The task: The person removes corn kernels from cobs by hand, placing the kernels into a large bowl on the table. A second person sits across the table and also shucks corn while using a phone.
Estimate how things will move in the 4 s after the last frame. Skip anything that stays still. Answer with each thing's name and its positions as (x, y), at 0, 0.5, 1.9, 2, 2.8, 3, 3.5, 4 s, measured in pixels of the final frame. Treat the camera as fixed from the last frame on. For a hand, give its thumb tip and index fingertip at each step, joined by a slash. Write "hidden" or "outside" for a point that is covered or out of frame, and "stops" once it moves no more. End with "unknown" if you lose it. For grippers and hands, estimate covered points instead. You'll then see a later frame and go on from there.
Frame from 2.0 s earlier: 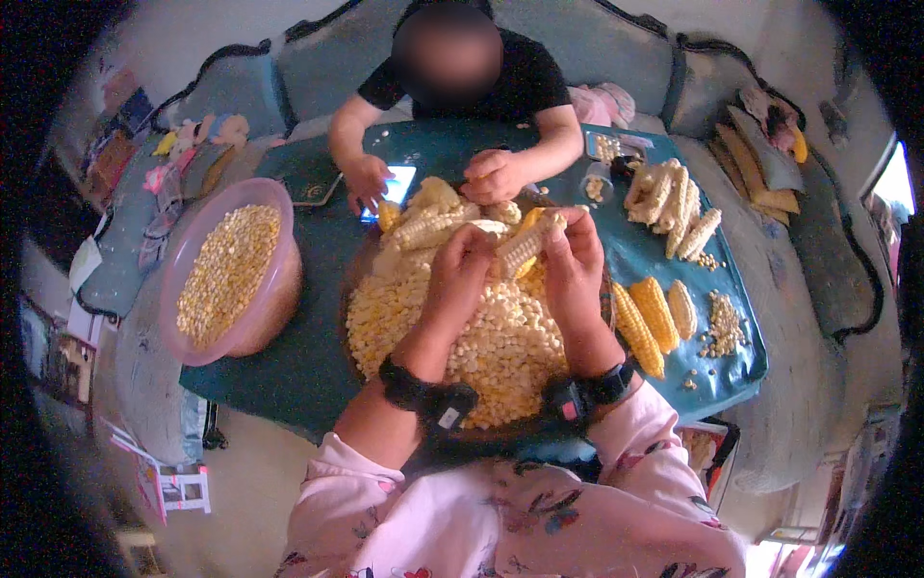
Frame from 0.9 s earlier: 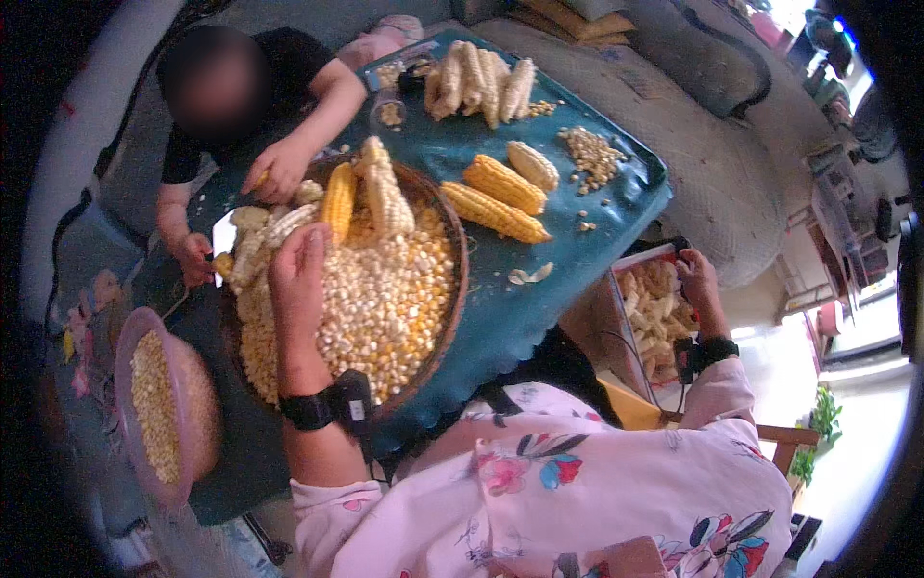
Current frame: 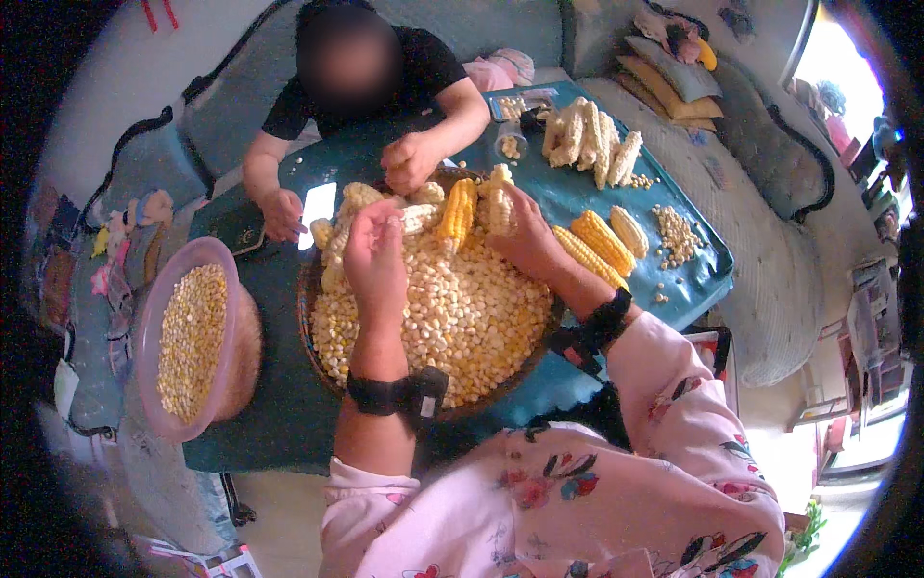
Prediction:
large ear of white corn: (500, 202) (486, 177) (479, 199) (486, 214) (441, 177) (456, 182) (445, 174) (413, 192)
left hand: (393, 217)/(393, 207) (462, 234)/(444, 194) (470, 241)/(443, 197) (483, 253)/(467, 204) (444, 215)/(426, 192) (455, 222)/(441, 196) (411, 215)/(416, 195) (344, 236)/(364, 214)
right hand: (496, 235)/(510, 181) (489, 183)/(470, 160) (542, 152)/(530, 140) (528, 153)/(501, 152) (614, 170)/(613, 142) (560, 177)/(551, 161) (466, 133)/(435, 147) (407, 169)/(404, 158)

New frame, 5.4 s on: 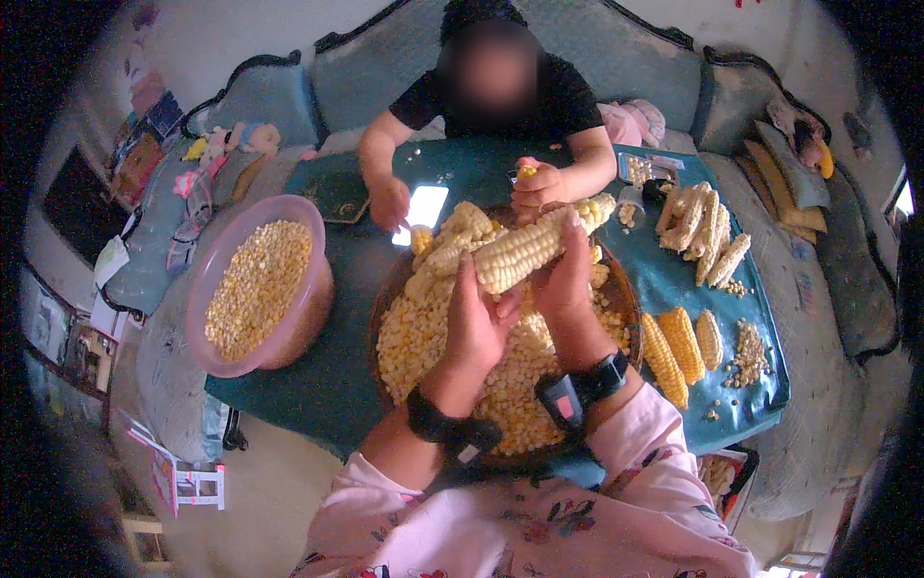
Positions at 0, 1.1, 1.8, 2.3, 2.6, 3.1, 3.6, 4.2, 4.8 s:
large ear of white corn: (541, 243) (554, 247) (552, 246) (557, 243) stops
left hand: (464, 254)/(505, 257) (511, 266)/(520, 241) (507, 267)/(527, 260) (504, 268)/(529, 256) (516, 275)/(540, 275) (523, 293)/(537, 270) (530, 273)/(533, 258) (515, 271)/(527, 254) (503, 261)/(535, 278)
right hand: (573, 213)/(544, 206) (596, 209)/(555, 211) (592, 213)/(552, 211) (599, 210)/(557, 207) (606, 201)/(569, 206) (589, 207)/(557, 208) (596, 206)/(562, 208) (599, 208)/(563, 215) (596, 207)/(564, 207)

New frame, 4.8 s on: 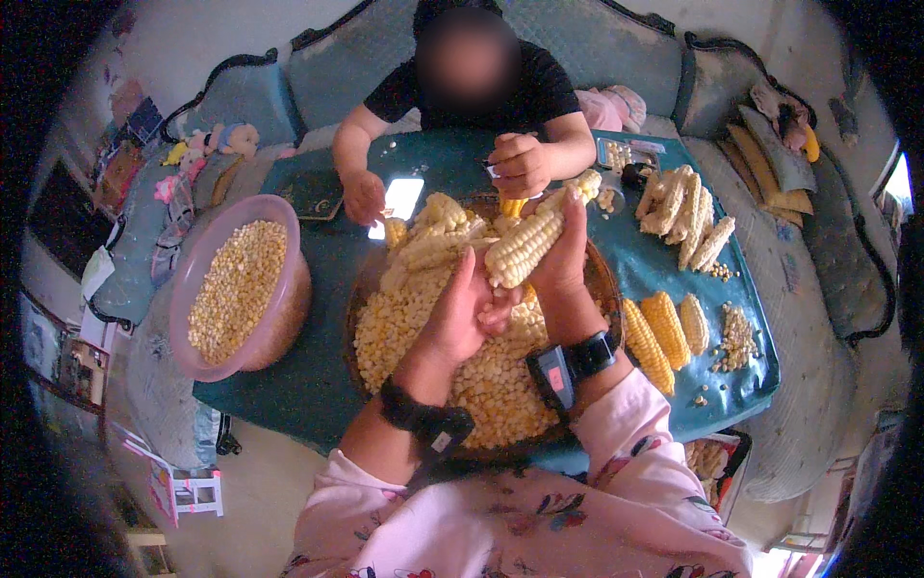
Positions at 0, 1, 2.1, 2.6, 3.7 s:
left hand: (479, 251)/(513, 267) (477, 252)/(514, 276) (483, 259)/(516, 263) (487, 267)/(515, 255) (455, 255)/(477, 258)
right hand: (574, 193)/(540, 194) (566, 196)/(531, 203) (573, 195)/(528, 190) (582, 192)/(531, 183) (560, 208)/(542, 205)

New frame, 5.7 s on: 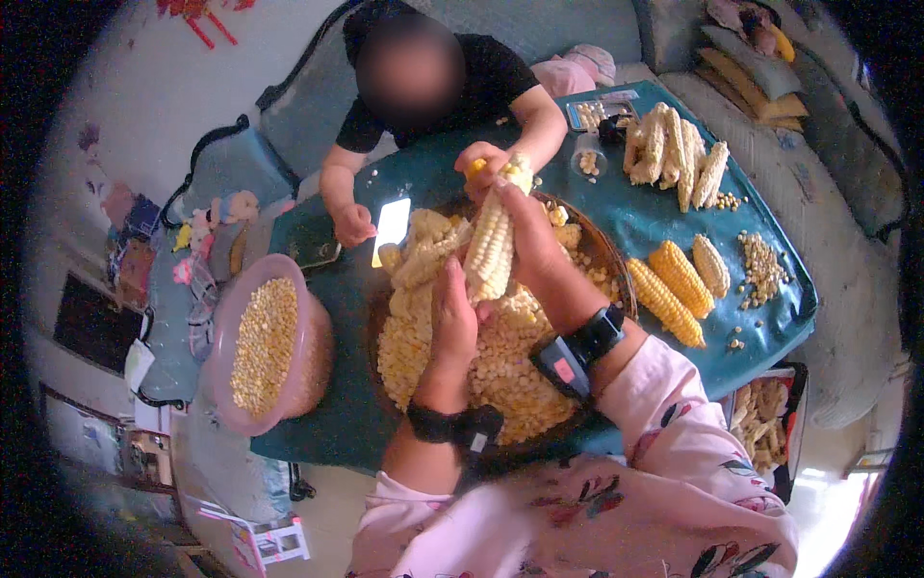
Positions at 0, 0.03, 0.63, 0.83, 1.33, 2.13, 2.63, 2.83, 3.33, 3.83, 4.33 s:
large ear of white corn: (495, 231) (492, 233) (497, 223) (485, 228) (496, 224) (511, 230) (508, 233) (509, 234) (514, 227) (516, 228) (508, 237)
left hand: (454, 261)/(473, 246) (447, 261)/(470, 248) (470, 265)/(462, 240) (434, 266)/(438, 245) (434, 260)/(457, 247) (431, 259)/(470, 249) (440, 258)/(469, 250) (445, 258)/(470, 251) (431, 252)/(471, 248) (451, 253)/(488, 252) (444, 258)/(472, 247)
right hand: (498, 181)/(478, 183) (496, 183)/(477, 183) (510, 172)/(481, 178) (496, 185)/(483, 175) (496, 186)/(490, 179) (494, 206)/(495, 199) (478, 218)/(491, 204) (479, 222)/(491, 203) (507, 201)/(506, 192) (507, 198)/(506, 189) (480, 224)/(491, 208)

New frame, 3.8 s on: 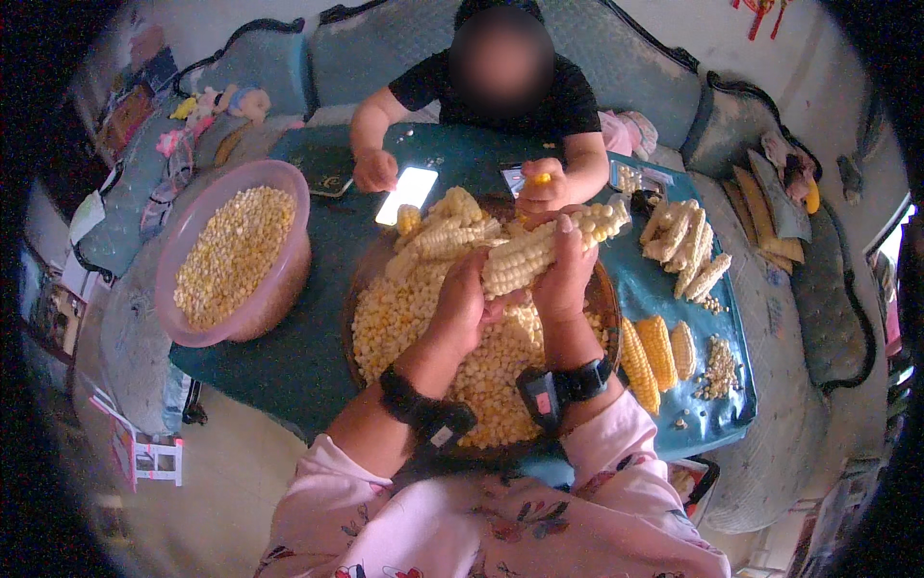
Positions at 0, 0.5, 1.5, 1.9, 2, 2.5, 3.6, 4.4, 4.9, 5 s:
large ear of white corn: (552, 249) (545, 254) (552, 240) (557, 242) (552, 240) (547, 243) (549, 251) (559, 251) (524, 207) (507, 195)
left hand: (480, 244)/(510, 258) (473, 245)/(497, 247) (505, 256)/(514, 238) (512, 261)/(518, 232) (504, 259)/(511, 238) (468, 240)/(491, 241) (494, 249)/(507, 253) (509, 255)/(518, 244) (504, 255)/(502, 232) (500, 254)/(486, 222)
right hand: (561, 220)/(559, 211) (534, 232)/(546, 222) (577, 210)/(554, 203) (583, 214)/(560, 206) (580, 214)/(559, 205) (571, 221)/(555, 204) (601, 212)/(568, 212) (610, 213)/(577, 210) (551, 204)/(520, 204) (526, 213)/(503, 215)

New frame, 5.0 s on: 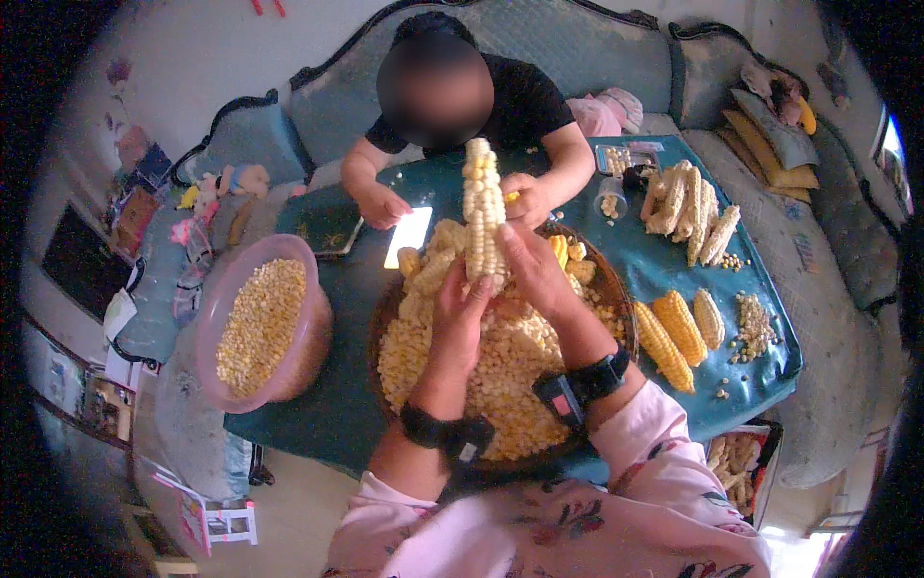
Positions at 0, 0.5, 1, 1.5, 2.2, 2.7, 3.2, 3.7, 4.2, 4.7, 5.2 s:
large ear of white corn: (484, 217) (482, 219) (448, 230) (442, 232) (435, 233) (441, 230) (444, 231) (456, 233) (482, 227) (507, 230) (499, 239)
left hand: (489, 274)/(474, 246) (455, 266)/(470, 247) (438, 261)/(459, 252) (430, 262)/(459, 253) (426, 267)/(456, 248) (466, 266)/(456, 250) (485, 272)/(462, 248) (450, 260)/(477, 242) (478, 261)/(485, 244) (513, 269)/(498, 246) (514, 275)/(483, 245)
right hand: (502, 230)/(487, 236) (481, 261)/(479, 252) (473, 295)/(468, 260) (466, 283)/(461, 256) (459, 291)/(465, 260) (490, 286)/(475, 259) (493, 261)/(481, 254) (491, 271)/(493, 254) (490, 288)/(484, 263) (513, 282)/(506, 259) (507, 283)/(494, 255)

